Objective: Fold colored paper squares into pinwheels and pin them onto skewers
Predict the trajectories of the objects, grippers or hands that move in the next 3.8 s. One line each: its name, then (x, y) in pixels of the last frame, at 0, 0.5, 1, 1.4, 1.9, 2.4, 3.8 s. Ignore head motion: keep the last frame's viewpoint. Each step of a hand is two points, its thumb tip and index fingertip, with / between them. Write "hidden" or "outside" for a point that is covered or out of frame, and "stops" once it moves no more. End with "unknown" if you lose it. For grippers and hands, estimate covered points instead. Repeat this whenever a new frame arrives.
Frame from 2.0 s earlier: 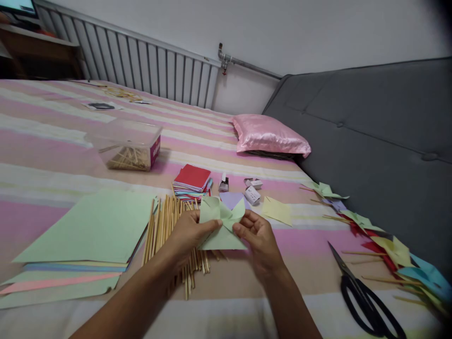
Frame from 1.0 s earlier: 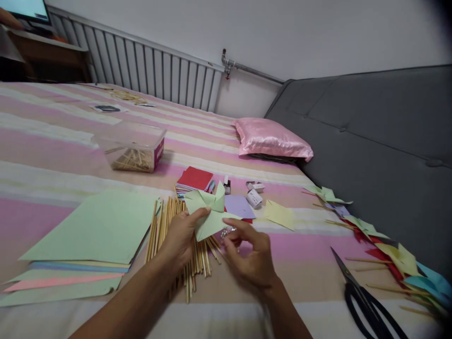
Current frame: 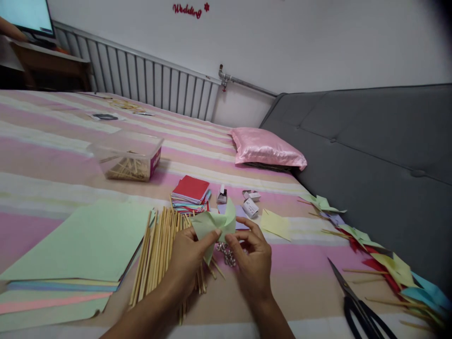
light green paper pinwheel: (218, 227) (219, 226) (219, 227) (220, 230) (225, 239) (222, 273) (211, 227)
left hand: (223, 229)/(222, 227) (226, 234)/(224, 232) (223, 233)/(222, 234) (224, 233)/(223, 227) (230, 244)/(231, 240) (231, 267)/(224, 264) (211, 225)/(210, 222)
right hand: (230, 236)/(228, 241) (226, 236)/(227, 241) (224, 237)/(225, 242) (229, 238)/(238, 225) (230, 242)/(235, 223) (227, 270)/(224, 235) (216, 258)/(210, 247)

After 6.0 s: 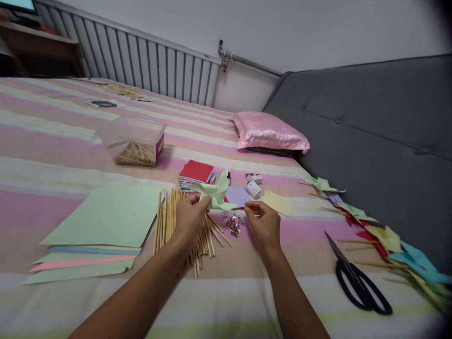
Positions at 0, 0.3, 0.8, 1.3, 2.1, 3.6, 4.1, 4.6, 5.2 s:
light green paper pinwheel: (214, 195) (202, 189) (201, 190) (203, 189) (204, 188) (210, 176) stops
left hand: (212, 198)/(212, 199) (201, 194)/(200, 196) (200, 193)/(202, 194) (203, 192)/(203, 194) (204, 189)/(201, 189) (210, 177)/(207, 180) stops
right hand: (247, 207)/(246, 205) (227, 220)/(226, 211) (221, 219)/(217, 219) (223, 211)/(218, 216) (236, 222)/(229, 215) (230, 215)/(223, 214) (226, 216)/(219, 216) (230, 214)/(221, 213) (229, 209)/(220, 211)

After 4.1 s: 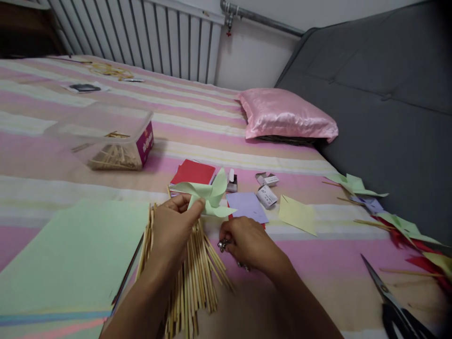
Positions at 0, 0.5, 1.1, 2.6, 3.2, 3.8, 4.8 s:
light green paper pinwheel: (208, 197) (209, 198) (209, 199) (209, 198) (208, 198) (214, 199) (221, 204)
silver thumbtack: hidden hidden hidden hidden hidden (226, 225) (221, 211)
left hand: (207, 202)/(204, 203) (207, 202)/(204, 204) (208, 203)/(205, 204) (207, 202)/(205, 202) (208, 202)/(205, 202) (213, 202)/(211, 206) (224, 213)/(220, 214)
right hand: (232, 244)/(222, 243) (237, 242)/(225, 239) (236, 236)/(223, 239) (226, 220)/(220, 222) (231, 230)/(222, 230) (229, 221)/(229, 222) (224, 212)/(224, 213)

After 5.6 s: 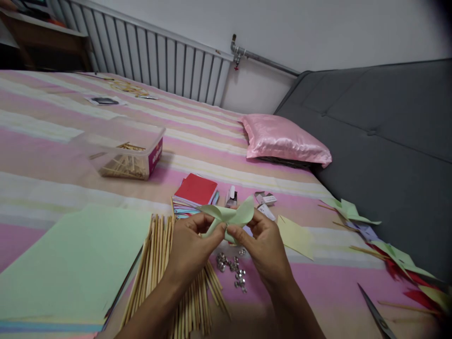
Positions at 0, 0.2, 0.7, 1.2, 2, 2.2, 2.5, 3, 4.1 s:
light green paper pinwheel: (228, 218) (229, 221) (230, 222) (229, 221) (239, 219) (238, 220) (238, 220) (238, 221) (263, 223)
wooden skewer: hidden hidden hidden hidden hidden hidden hidden (180, 233) (199, 201)
left hand: (226, 226)/(227, 227) (226, 226)/(230, 224) (230, 228)/(231, 229) (232, 228)/(228, 228) (205, 237)/(194, 245) (202, 238)/(191, 240) (191, 234)/(185, 241) (172, 202)/(171, 206) (181, 193)/(176, 195)
right hand: (228, 225)/(231, 213) (230, 225)/(227, 218) (231, 225)/(228, 220) (228, 225)/(226, 220) (240, 221)/(237, 214) (239, 221)/(237, 216) (238, 221)/(237, 215) (238, 221)/(237, 217) (271, 220)/(266, 221)

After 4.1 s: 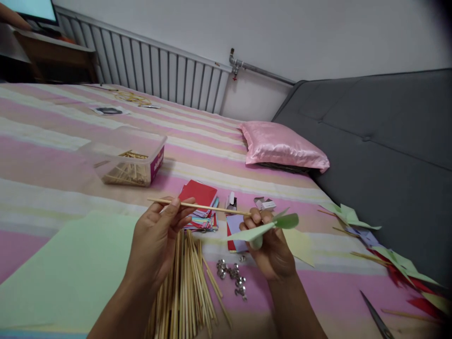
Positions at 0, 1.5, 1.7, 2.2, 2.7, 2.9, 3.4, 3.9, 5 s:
light green paper pinwheel: (261, 229) (250, 250) (244, 251) (239, 247) (238, 244) (236, 246) (235, 249) stops
wooden skewer: (200, 207) (219, 230) (218, 233) (214, 234) stops
left hand: (183, 200)/(178, 202) (216, 237)/(223, 249) (213, 239)/(221, 247) (205, 237)/(211, 244) (201, 239)/(214, 236) (202, 240)/(215, 236) (205, 241)/(214, 238) stops
right hand: (268, 225)/(264, 227) (249, 248)/(253, 245) (242, 246)/(247, 245) (241, 242)/(242, 242) (240, 240)/(242, 238) (238, 241)/(240, 239) stops

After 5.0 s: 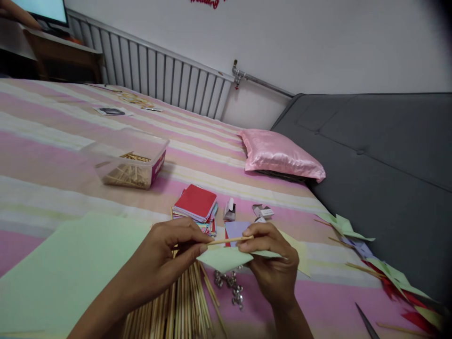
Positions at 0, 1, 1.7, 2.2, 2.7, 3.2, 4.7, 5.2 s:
light green paper pinwheel: (237, 256) (238, 255) (241, 252) (247, 235) (239, 211) (242, 203) (259, 215) (259, 215)
wooden skewer: (215, 242) (215, 243) (217, 244) (216, 240) (206, 228) (210, 227) (224, 239) (225, 239)
silver thumbtack: hidden hidden hidden hidden (238, 210) (243, 202) hidden hidden
left hand: (207, 244)/(216, 245) (206, 245)/(217, 243) (211, 247)/(223, 247) (214, 243)/(221, 246) (203, 234)/(209, 243) (209, 232)/(216, 239) (224, 244)/(234, 252) (229, 244)/(234, 263)
right hand: (240, 247)/(241, 249) (238, 249)/(242, 248) (244, 242)/(252, 247) (246, 233)/(258, 224) (262, 219)/(258, 219) (243, 228)/(245, 226) (261, 218)/(258, 216) (260, 218)/(260, 223)

